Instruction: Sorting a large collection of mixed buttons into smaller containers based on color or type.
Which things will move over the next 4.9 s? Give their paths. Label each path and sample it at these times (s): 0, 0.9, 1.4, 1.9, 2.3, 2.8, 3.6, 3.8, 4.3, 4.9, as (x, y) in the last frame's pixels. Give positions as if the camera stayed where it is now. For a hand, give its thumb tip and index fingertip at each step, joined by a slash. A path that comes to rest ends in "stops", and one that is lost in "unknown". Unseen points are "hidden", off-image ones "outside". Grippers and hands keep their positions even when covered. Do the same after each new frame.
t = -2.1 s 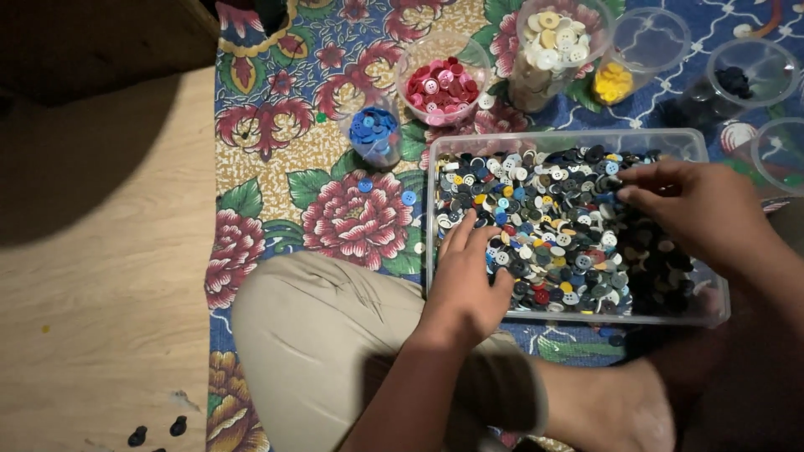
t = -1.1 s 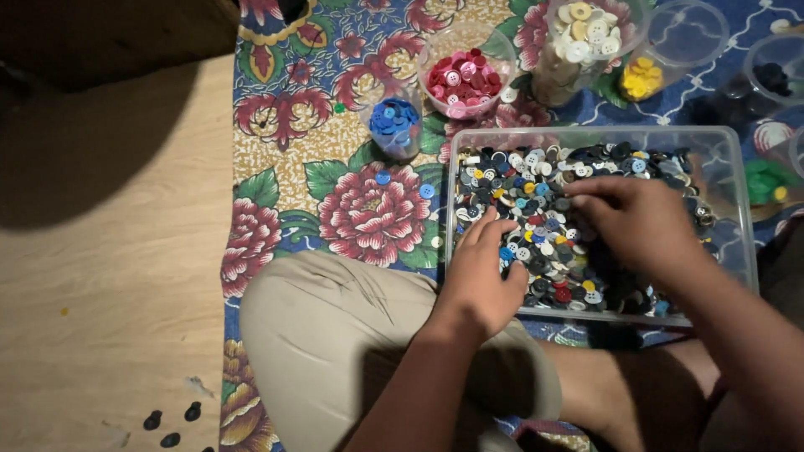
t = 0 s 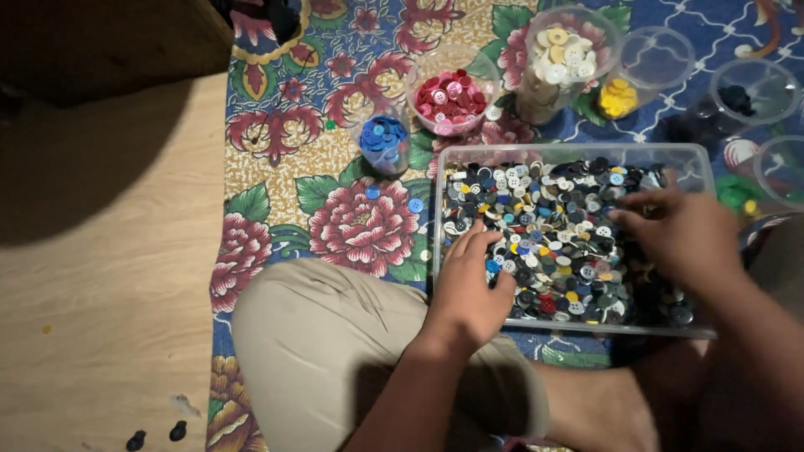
blue button: hidden (594, 226) (519, 197) hidden hidden hidden hidden hidden hidden hidden
left hand: (503, 278)/(497, 241) (585, 239)/(588, 221) (488, 250)/(470, 210) (501, 298)/(481, 250) (553, 301)/(546, 301) (502, 252)/(520, 218) (536, 256)/(538, 256) (531, 260)/(532, 259) (539, 252)/(538, 245) (520, 257)/(520, 259)
right hand: (619, 219)/(631, 209) (605, 225)/(588, 235) (517, 181)/(500, 173) (494, 133)/(467, 121) (594, 304)/(575, 313) (664, 227)/(622, 204) (577, 271)/(577, 250) (589, 267)/(588, 260) (615, 249)/(587, 224) (624, 243)/(603, 231)

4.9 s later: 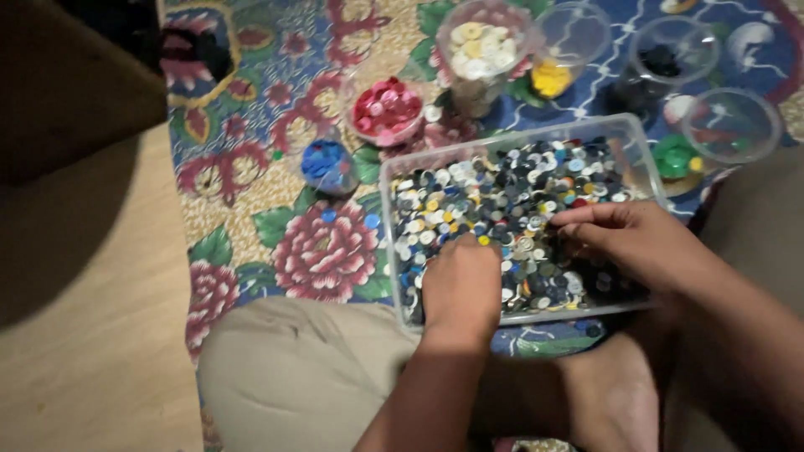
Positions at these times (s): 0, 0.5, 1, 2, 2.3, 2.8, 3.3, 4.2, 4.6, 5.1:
pink button: hidden hidden (574, 218) (443, 166) hidden hidden hidden hidden hidden hidden
left hand: (479, 265)/(481, 266) (484, 268)/(486, 270) (472, 275)/(480, 276) (430, 263)/(424, 253) (430, 274)/(417, 261) (470, 316)/(457, 325) (442, 269)/(443, 268) (440, 292)/(450, 280) (465, 308)/(467, 304) (447, 283)/(452, 278)
right hand: (577, 236)/(557, 226) (653, 182)/(625, 193) (583, 229)/(596, 211) (459, 164)/(446, 160) (405, 60)/(380, 62) (544, 315)/(526, 323) (570, 233)/(548, 221) (547, 293)/(495, 277) (536, 306)/(513, 290) (580, 257)/(574, 252)

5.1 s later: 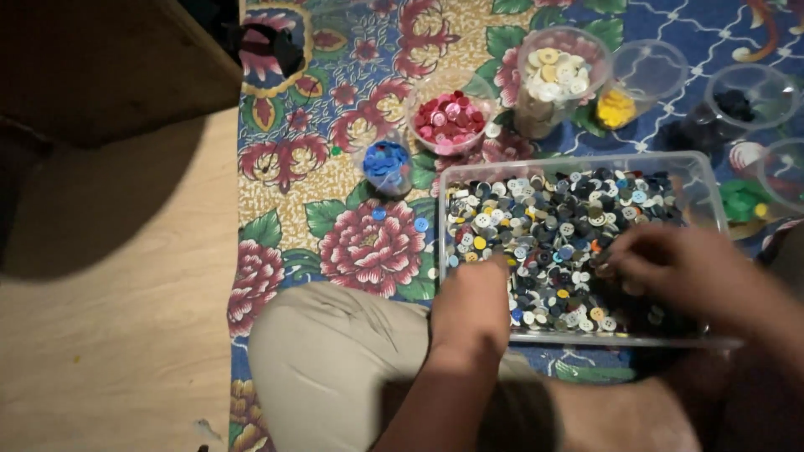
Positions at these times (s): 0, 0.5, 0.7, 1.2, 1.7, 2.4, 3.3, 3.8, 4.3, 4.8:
bunch of dark buttons: hidden hidden hidden hidden hidden hidden (644, 221) (644, 212) (738, 99) hidden
left hand: (487, 284)/(491, 280) (489, 278)/(502, 225) (494, 291)/(504, 252) (500, 312)/(512, 274) (505, 312)/(516, 279) (504, 271)/(506, 251) (538, 188)/(541, 190) (661, 211)/(663, 170) (573, 267)/(575, 236) (522, 303)/(519, 267)
right hand: (623, 269)/(615, 264) (587, 301)/(535, 266) (637, 264)/(588, 251) (608, 260)/(582, 240) (579, 255)/(571, 222) (612, 211)/(606, 211) (658, 226)/(646, 211) (682, 221)/(653, 213) (762, 130)/(757, 105) (685, 235)/(634, 199)

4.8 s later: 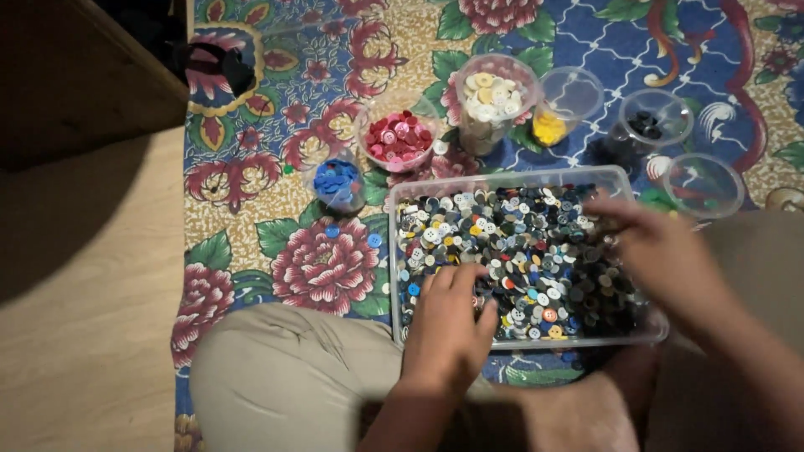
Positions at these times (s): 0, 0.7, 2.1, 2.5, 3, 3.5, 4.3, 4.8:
left hand: (487, 308)/(483, 274) (525, 324)/(533, 324) (503, 197)/(472, 194) (513, 257)/(504, 229) (504, 305)/(499, 312) (485, 260)/(483, 249) (581, 210)/(578, 208) (554, 232)/(546, 217)
right hand: (629, 243)/(586, 210) (565, 317)/(545, 331) (518, 200)/(511, 192) (537, 259)/(520, 245) (564, 324)/(564, 325) (601, 252)/(592, 240) (622, 264)/(601, 256) (618, 259)/(590, 250)

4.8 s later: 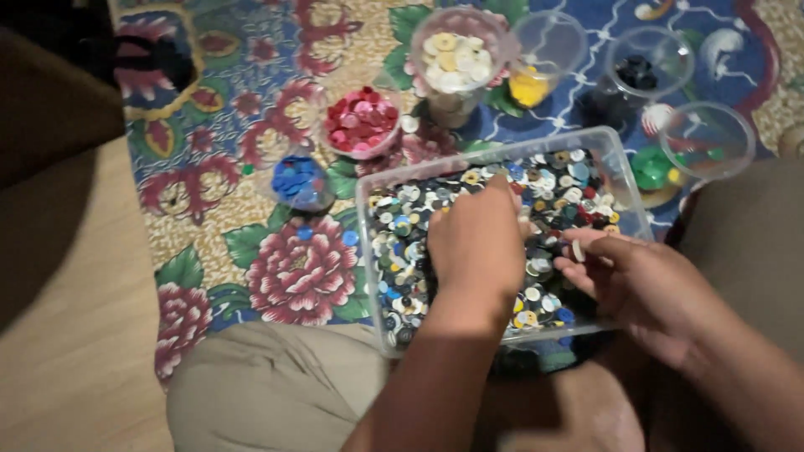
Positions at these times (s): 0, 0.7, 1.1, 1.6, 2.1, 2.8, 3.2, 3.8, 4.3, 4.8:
large white button: (578, 251) (499, 209) hidden hidden hidden hidden hidden hidden hidden hidden
left hand: (520, 226)/(510, 210) (464, 288)/(437, 260) (448, 305)/(427, 277) (451, 357)/(465, 339) (423, 373)/(438, 340) (431, 384)/(443, 347) (436, 373)/(448, 341) (436, 373)/(448, 338) (450, 364)/(452, 332) (456, 354)/(455, 298)
right hand: (595, 245)/(565, 237) (532, 183)/(499, 189) (573, 43)/(509, 70) (556, 337)/(508, 321) (513, 340)/(505, 304) (547, 254)/(553, 229) (552, 260)/(570, 267) (566, 221)/(574, 215) (538, 223)/(526, 219) (502, 120)/(502, 105)

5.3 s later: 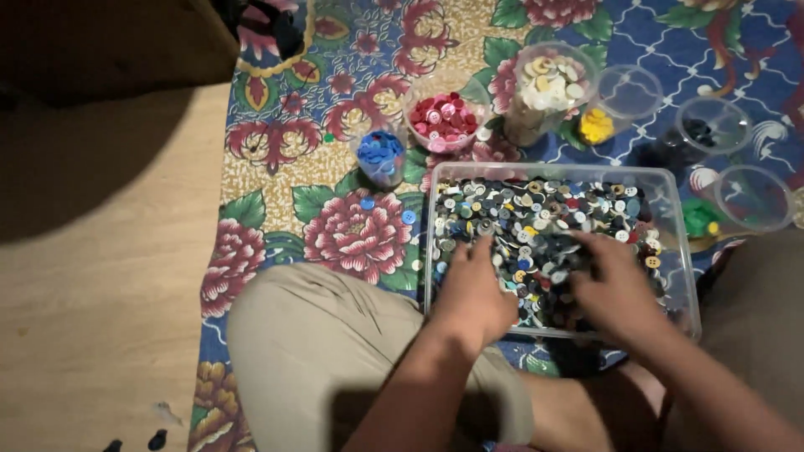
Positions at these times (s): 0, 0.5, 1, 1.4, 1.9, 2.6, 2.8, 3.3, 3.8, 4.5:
bunch of white buttons: hidden hidden hidden hidden (612, 203) (665, 188) (667, 197) (625, 191) hidden hidden
left hand: (497, 300)/(481, 237) (502, 253)/(505, 236) (528, 297)/(530, 252) (526, 264)/(523, 245) (551, 217)/(553, 200) (567, 197)/(568, 196) (617, 188)/(620, 184) (590, 203)/(586, 169) (528, 256)/(524, 233) (525, 284)/(546, 288)
right hand: (583, 280)/(575, 236) (618, 225)/(622, 184) (643, 243)/(625, 216) (602, 245)/(602, 240) (618, 206)/(615, 207) (686, 188)/(664, 173) (687, 197)/(662, 178) (665, 175)/(637, 171) (706, 135)/(670, 131) (627, 304)/(586, 305)

